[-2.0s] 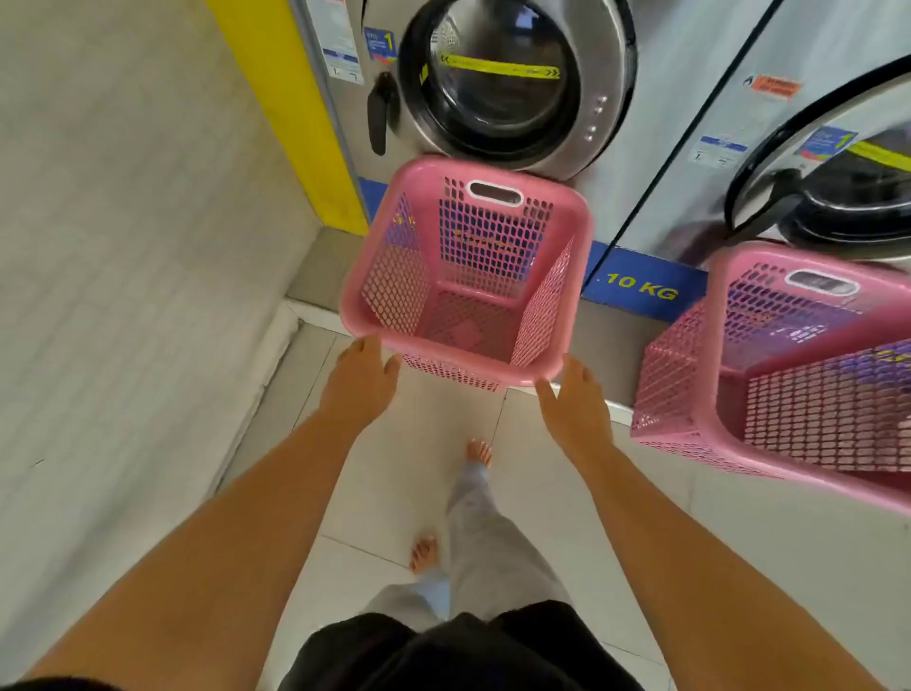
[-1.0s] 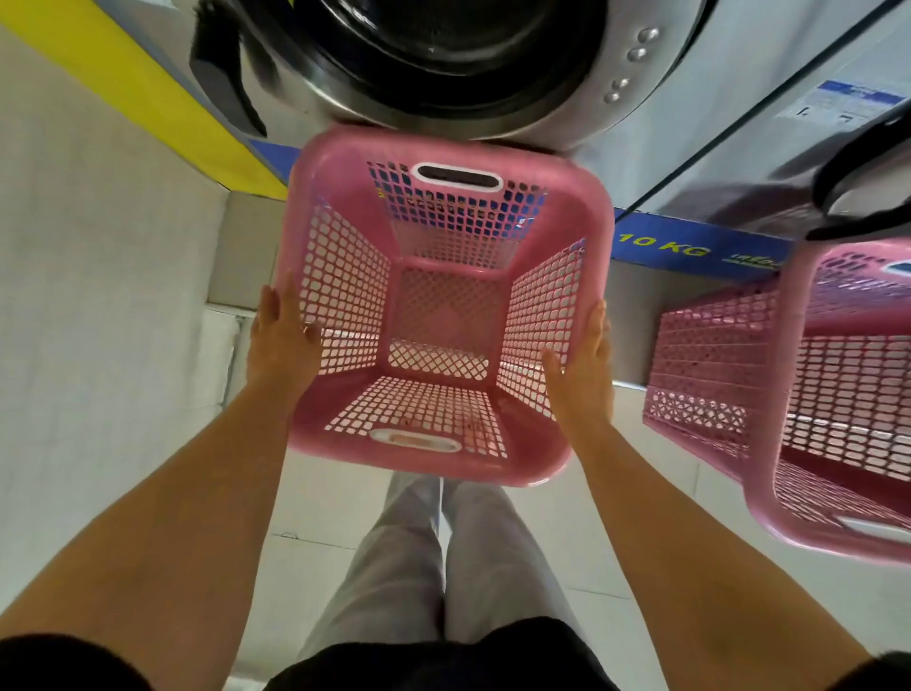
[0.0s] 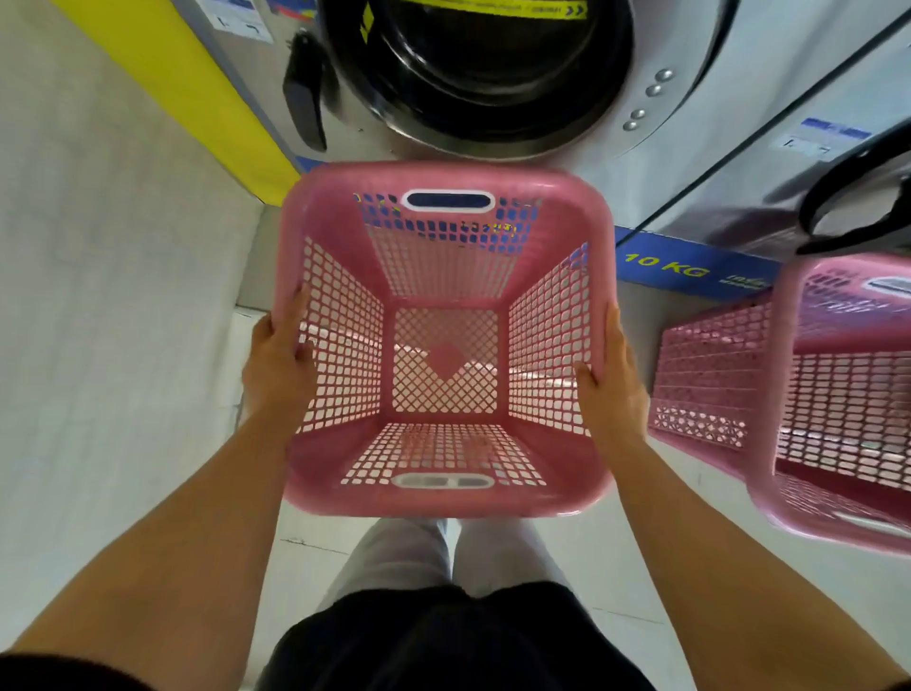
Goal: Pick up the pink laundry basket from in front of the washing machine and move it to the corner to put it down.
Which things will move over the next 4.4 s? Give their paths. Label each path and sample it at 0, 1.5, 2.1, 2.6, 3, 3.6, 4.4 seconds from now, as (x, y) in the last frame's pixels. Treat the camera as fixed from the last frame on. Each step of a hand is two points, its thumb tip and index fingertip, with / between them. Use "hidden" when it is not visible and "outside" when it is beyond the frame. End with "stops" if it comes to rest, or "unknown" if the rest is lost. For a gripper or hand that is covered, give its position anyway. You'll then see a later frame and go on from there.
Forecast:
pink square laundry basket: (447, 342) (224, 677) (247, 639) (248, 606) (251, 597) (252, 586) (227, 579)
left hand: (302, 347)/(300, 285) outside outside outside outside outside outside
right hand: (583, 370)/(614, 304) outside (182, 653)/(123, 639) (192, 617)/(142, 606) (196, 617)/(154, 601) (218, 615)/(173, 602) outside/(191, 661)

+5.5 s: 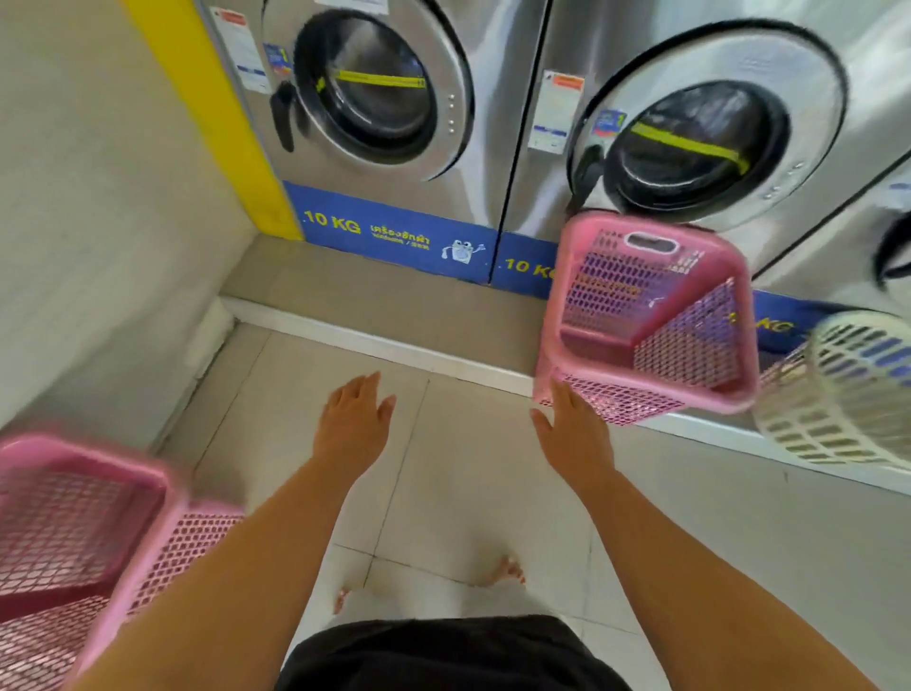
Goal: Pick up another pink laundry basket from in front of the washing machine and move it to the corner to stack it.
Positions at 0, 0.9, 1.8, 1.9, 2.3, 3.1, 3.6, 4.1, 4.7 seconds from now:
pink square laundry basket: (643, 321) (643, 321) (640, 316) (640, 316) (639, 342) (476, 445) (292, 548) outside outside
left hand: (389, 396)/(373, 372) (593, 299)/(572, 281) (575, 293)/(563, 256) (573, 292)/(570, 256) (569, 314)/(566, 281) (373, 518)/(345, 463) outside outside outside
right hand: (536, 410)/(554, 384) (728, 354)/(749, 342) (734, 328)/(760, 295) (735, 328)/(761, 296) (748, 337)/(758, 295) (582, 374)/(571, 321) (375, 432)/(340, 380) (103, 480)/(36, 435) outside

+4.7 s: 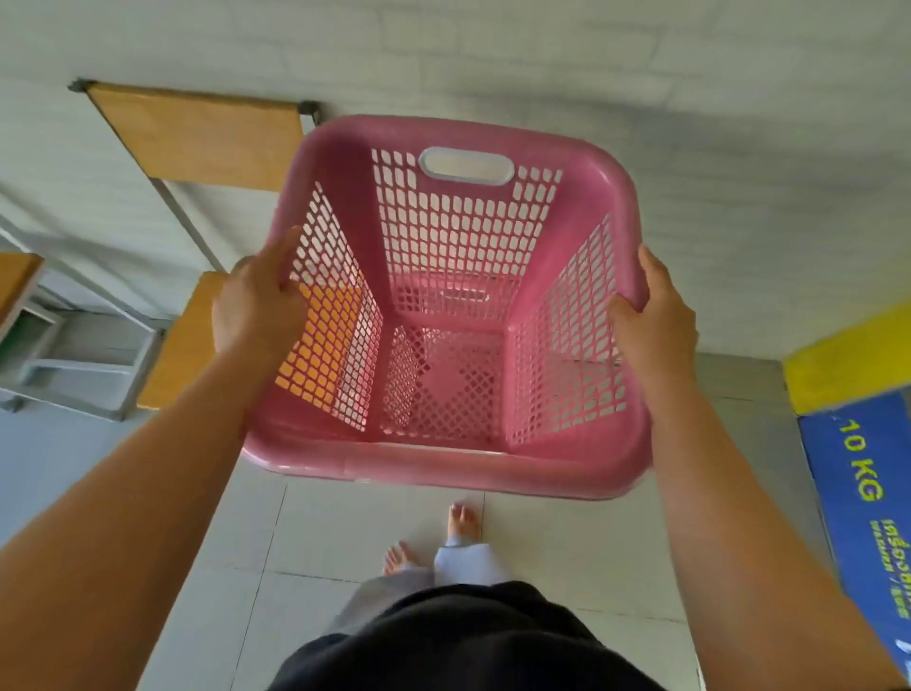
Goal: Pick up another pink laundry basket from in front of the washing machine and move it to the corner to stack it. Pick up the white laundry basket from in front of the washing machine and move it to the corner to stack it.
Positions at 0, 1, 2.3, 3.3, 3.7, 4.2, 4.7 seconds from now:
pink square laundry basket: (453, 321) (460, 359) (470, 370) stops
left hand: (284, 283)/(293, 226) (369, 331)/(378, 304) (416, 386)/(410, 357) outside outside outside unknown
right hand: (621, 294)/(650, 242) (550, 341)/(567, 315) (538, 430)/(566, 406) outside outside unknown

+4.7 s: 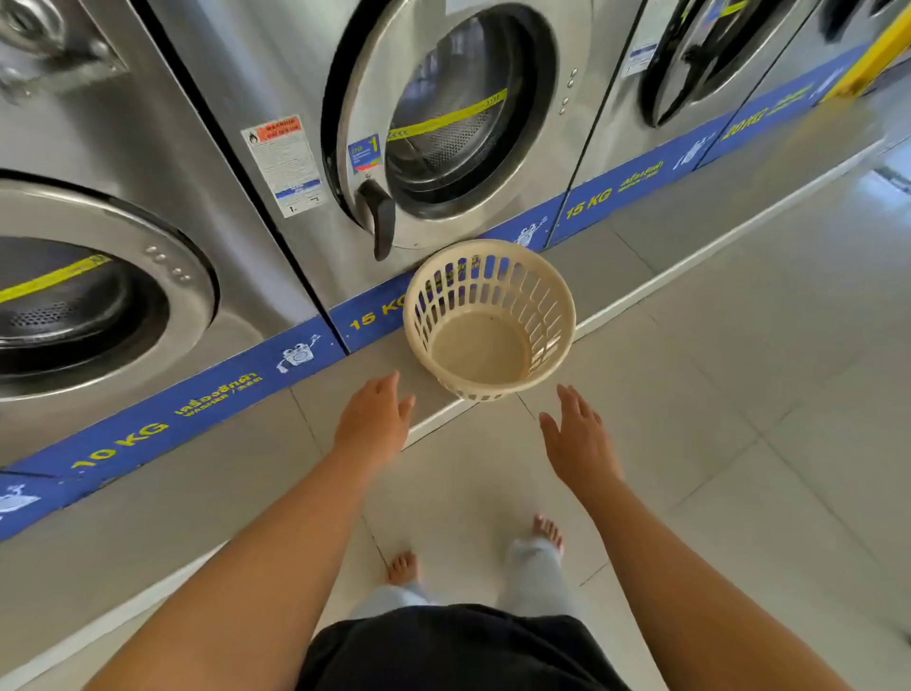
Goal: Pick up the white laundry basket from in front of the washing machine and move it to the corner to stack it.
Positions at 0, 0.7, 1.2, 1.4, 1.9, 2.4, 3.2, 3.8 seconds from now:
white round laundry basket: (487, 322) (487, 322) (485, 323) (483, 323) (478, 353) (402, 463) outside outside
left hand: (408, 394)/(392, 372) (466, 323)/(439, 321) (435, 352)/(414, 333) (430, 356)/(414, 331) (416, 388)/(398, 361) (310, 551)/(281, 518) outside outside
right hand: (545, 413)/(562, 384) (565, 298)/(569, 280) (550, 292)/(546, 263) (554, 291)/(542, 263) (549, 308)/(535, 280) (480, 391)/(452, 357) (111, 651)/(12, 651) outside

